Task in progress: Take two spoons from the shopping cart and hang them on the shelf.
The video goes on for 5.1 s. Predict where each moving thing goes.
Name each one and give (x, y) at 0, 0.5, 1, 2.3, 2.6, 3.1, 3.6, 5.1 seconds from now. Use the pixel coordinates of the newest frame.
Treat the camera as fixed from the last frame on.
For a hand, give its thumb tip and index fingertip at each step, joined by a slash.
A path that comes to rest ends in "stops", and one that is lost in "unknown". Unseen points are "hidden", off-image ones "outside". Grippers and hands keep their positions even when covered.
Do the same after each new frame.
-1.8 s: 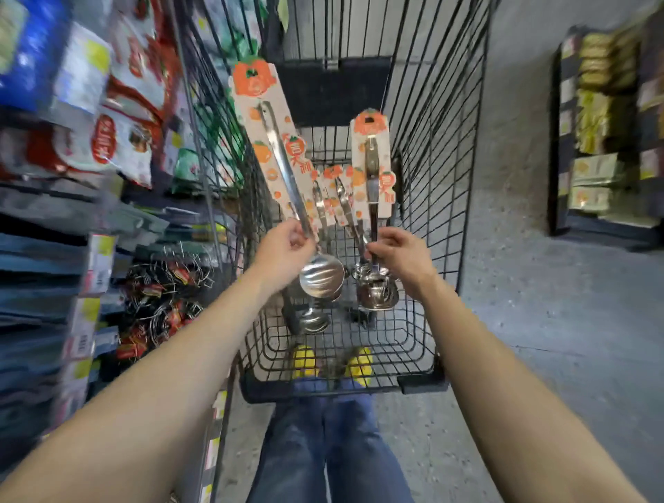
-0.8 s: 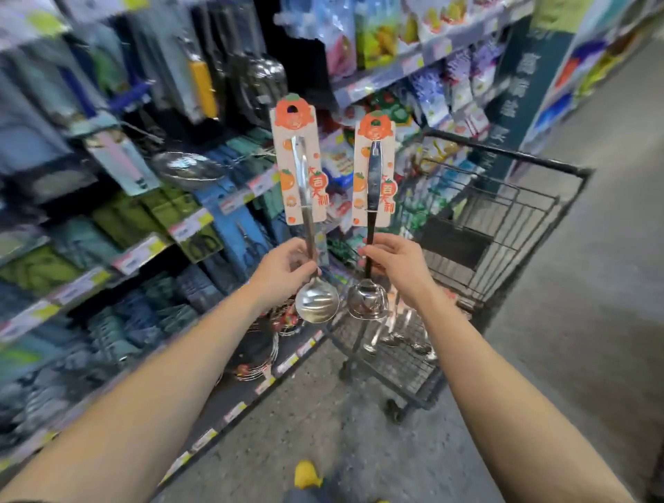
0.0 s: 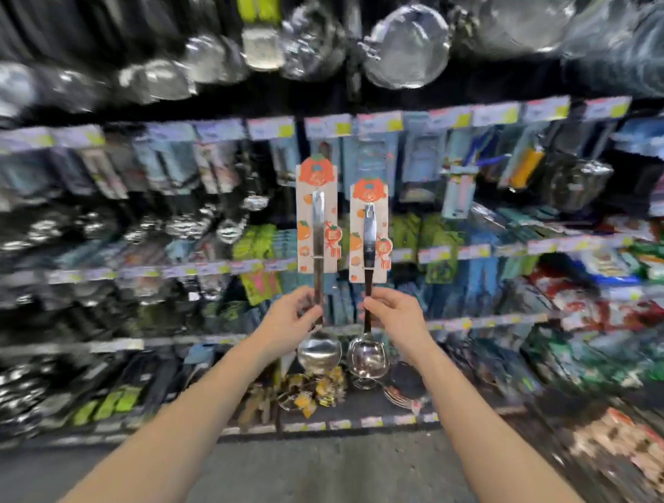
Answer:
steel ladle with orange card: (319, 263) (70, 299) (6, 267) outside outside (9, 240) (11, 237) (18, 234)
steel ladle with orange card: (368, 277) (162, 290) (77, 270) (67, 241) (81, 231) (100, 212) (102, 209) (111, 210)
left hand: (321, 308)/(325, 307) (107, 335)/(108, 337) (36, 301)/(36, 306) (24, 278)/(24, 282) (27, 276)/(26, 281) (44, 271)/(39, 277) (50, 268)/(39, 272) (55, 265)/(46, 270)
right hand: (366, 305)/(360, 300) (162, 311)/(158, 307) (77, 288)/(78, 285) (67, 256)/(60, 254) (85, 246)/(73, 249) (101, 227)/(93, 226) (104, 224)/(93, 224) (111, 221)/(107, 220)

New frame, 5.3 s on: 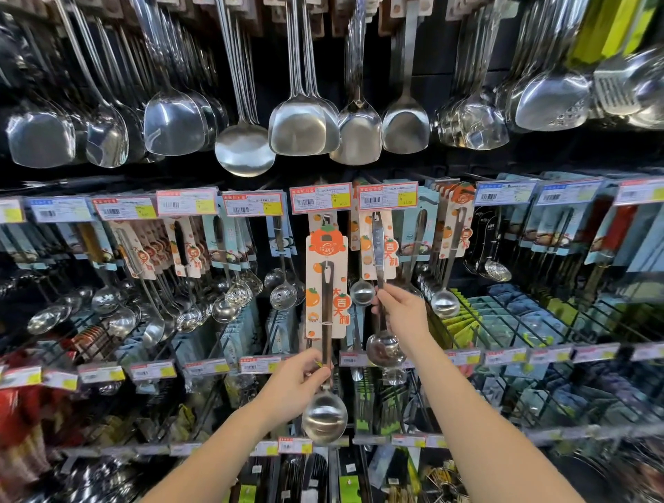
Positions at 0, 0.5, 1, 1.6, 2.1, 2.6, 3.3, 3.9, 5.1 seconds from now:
steel ladle with orange card: (327, 332) (348, 320) (376, 305) (384, 284) (383, 275) (376, 250) (361, 261) hidden hidden
steel ladle with orange card: (380, 276) (372, 248) hidden hidden hidden hidden hidden hidden hidden
left hand: (330, 367)/(327, 376) (348, 357)/(347, 364) (375, 344)/(372, 351) (381, 319)/(386, 322) (382, 312)/(386, 309) (380, 304)/(373, 288) (465, 362)/(459, 344) outside outside
right hand: (381, 295)/(373, 294) (374, 291)/(372, 290) (378, 270)/(385, 250) (382, 246)/(392, 228) (380, 240)/(388, 227) (377, 239)/(386, 240) (507, 373)/(511, 355) outside outside

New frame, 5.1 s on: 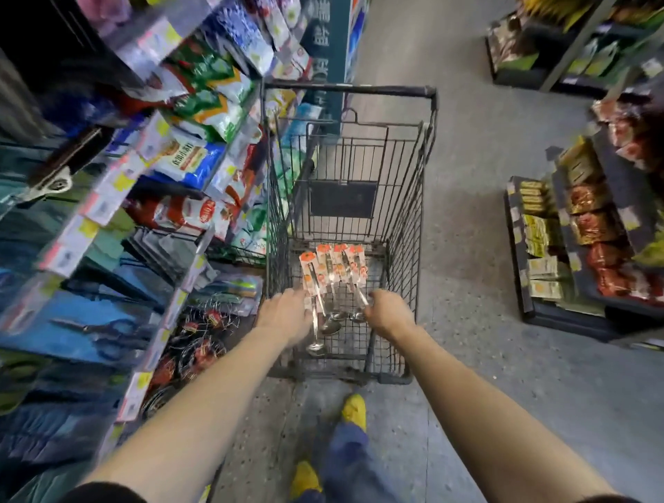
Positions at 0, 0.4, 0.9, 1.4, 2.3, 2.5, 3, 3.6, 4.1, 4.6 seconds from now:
steel ladle with orange card: (317, 290) (317, 290) (317, 290) (314, 289) (320, 288) (326, 281) (318, 249) (222, 306) hidden hidden
steel ladle with orange card: (350, 278) (350, 278) (350, 278) (350, 278) (350, 277) (351, 272) (355, 242) (287, 269) outside hidden
left hand: (310, 306)/(302, 295) (320, 282)/(313, 285) (326, 293)/(318, 298) (322, 294)/(304, 289) (322, 293)/(321, 292) (327, 286)/(326, 283) (320, 257)/(321, 253) (233, 313)/(221, 304) unknown
right hand: (370, 308)/(367, 300) (362, 277)/(364, 277) (352, 284)/(352, 283) (351, 284)/(351, 286) (350, 284)/(347, 285) (351, 279)/(348, 281) (353, 252)/(353, 250) (293, 285)/(286, 276) outside unknown

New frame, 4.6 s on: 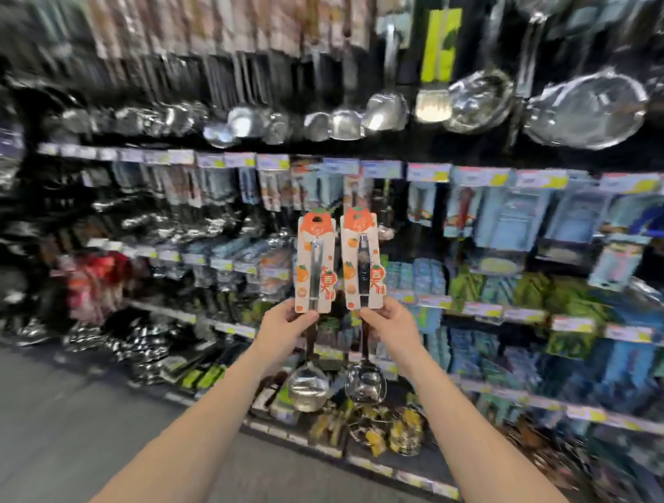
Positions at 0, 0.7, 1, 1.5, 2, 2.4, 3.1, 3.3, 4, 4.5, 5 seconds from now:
steel ladle with orange card: (312, 308) (215, 256) (219, 242) (226, 229) (236, 222) (243, 225) (260, 228) (261, 224) (272, 214) (273, 219) (278, 218)
steel ladle with orange card: (364, 304) (256, 250) (259, 238) (268, 229) (276, 220) (286, 215) hidden hidden hidden hidden hidden
left hand: (314, 313)/(316, 306) (216, 255)/(220, 253) (219, 242)/(223, 239) (225, 230)/(233, 225) (235, 224)/(242, 219) (243, 226)/(249, 221) (263, 233)/(267, 228) (265, 227)/(269, 223) (274, 219)/(278, 214) (276, 225)/(280, 221) (279, 221)/(282, 219)
right hand: (361, 311)/(359, 303) (252, 252)/(253, 245) (255, 240)/(255, 236) (264, 230)/(265, 229) (272, 225)/(274, 224) (281, 217)/(282, 216) (264, 207)/(269, 200) (268, 201)/(269, 191) (274, 192)/(277, 182) (278, 199)/(279, 188) (282, 195)/(285, 186)

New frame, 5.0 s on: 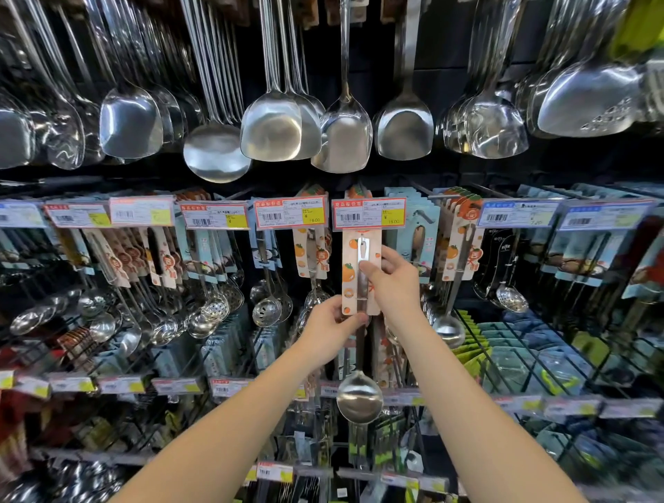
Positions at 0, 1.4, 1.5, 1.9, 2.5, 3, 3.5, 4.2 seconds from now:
steel ladle with orange card: (361, 309) (357, 277) (357, 277) hidden hidden hidden hidden hidden
left hand: (363, 314)/(364, 305) (537, 410)/(526, 367) (629, 462)/(608, 408) outside outside outside outside outside
right hand: (365, 264)/(364, 246) (607, 448)/(607, 423) outside outside unknown

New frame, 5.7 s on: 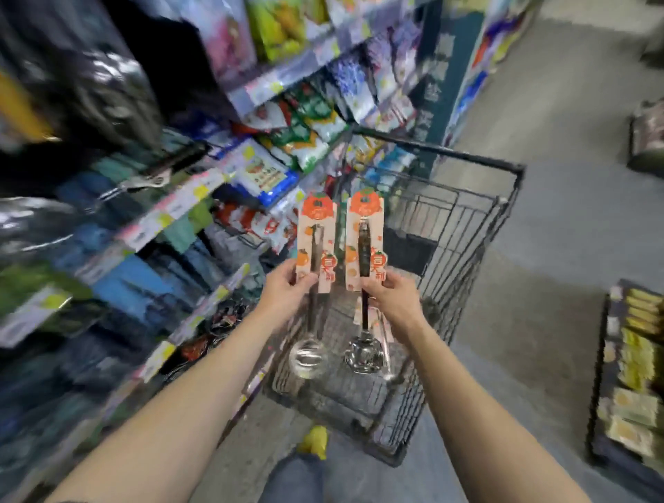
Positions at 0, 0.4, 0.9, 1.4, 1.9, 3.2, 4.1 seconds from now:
steel ladle with orange card: (313, 285) (108, 397) hidden hidden hidden hidden hidden
steel ladle with orange card: (365, 282) (207, 338) hidden hidden hidden hidden hidden
left hand: (315, 276)/(314, 268) (96, 380)/(90, 359) unknown
right hand: (357, 284)/(358, 277) (205, 344)/(203, 326) unknown

